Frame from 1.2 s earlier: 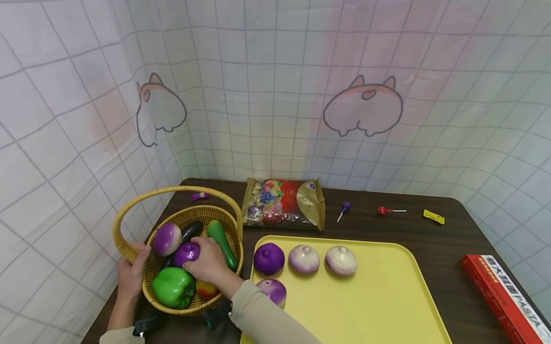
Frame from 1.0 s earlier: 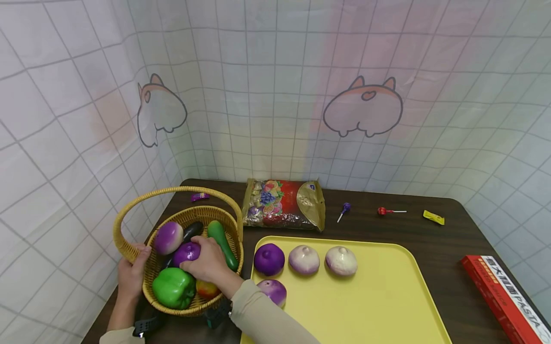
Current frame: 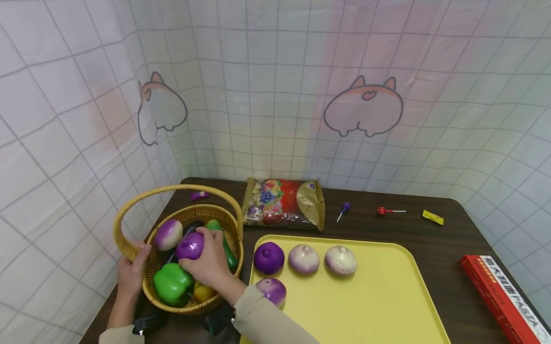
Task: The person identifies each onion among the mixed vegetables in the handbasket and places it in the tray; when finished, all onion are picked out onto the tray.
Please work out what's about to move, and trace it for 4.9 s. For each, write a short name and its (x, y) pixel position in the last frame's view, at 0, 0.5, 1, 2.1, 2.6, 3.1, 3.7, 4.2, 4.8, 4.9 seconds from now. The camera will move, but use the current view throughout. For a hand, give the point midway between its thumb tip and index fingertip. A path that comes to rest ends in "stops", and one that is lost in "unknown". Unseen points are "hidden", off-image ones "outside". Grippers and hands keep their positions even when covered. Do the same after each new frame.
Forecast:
solid purple onion: (190, 247) (203, 248) (233, 254) (300, 274) (312, 290) (315, 296) (311, 294) (307, 292) stops
right hand: (192, 241) (200, 241) (229, 247) (301, 266) (310, 282) (312, 290) (309, 288) stops

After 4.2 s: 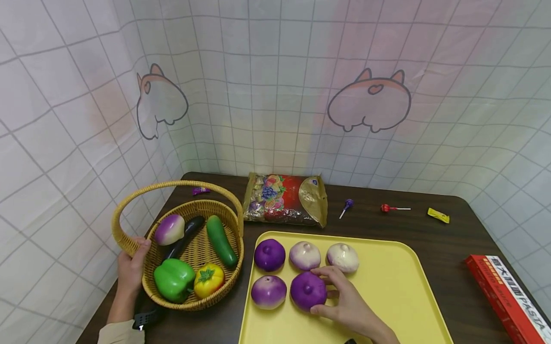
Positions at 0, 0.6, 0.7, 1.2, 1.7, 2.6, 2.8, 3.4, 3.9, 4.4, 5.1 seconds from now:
white and purple onion: (170, 229) (170, 229) (170, 229) (170, 229) (170, 229) (170, 229) (170, 230) (169, 230) (168, 233) (166, 245) (172, 244)
right hand: (309, 286) (308, 285) (309, 284) (315, 266) (259, 249) (187, 225) (183, 219) (185, 218) (175, 228) (170, 238) (174, 236)

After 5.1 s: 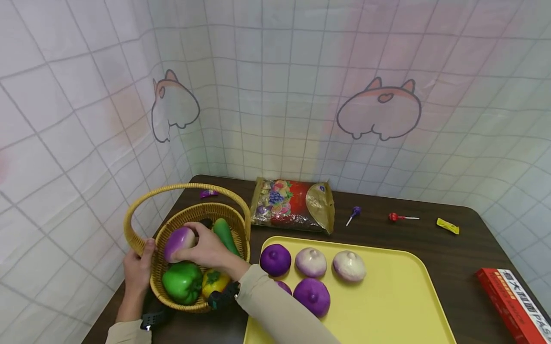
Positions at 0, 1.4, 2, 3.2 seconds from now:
white and purple onion: (180, 245) (285, 258) (331, 273) (356, 305)
right hand: (182, 237) (279, 253) (326, 264) (353, 298)

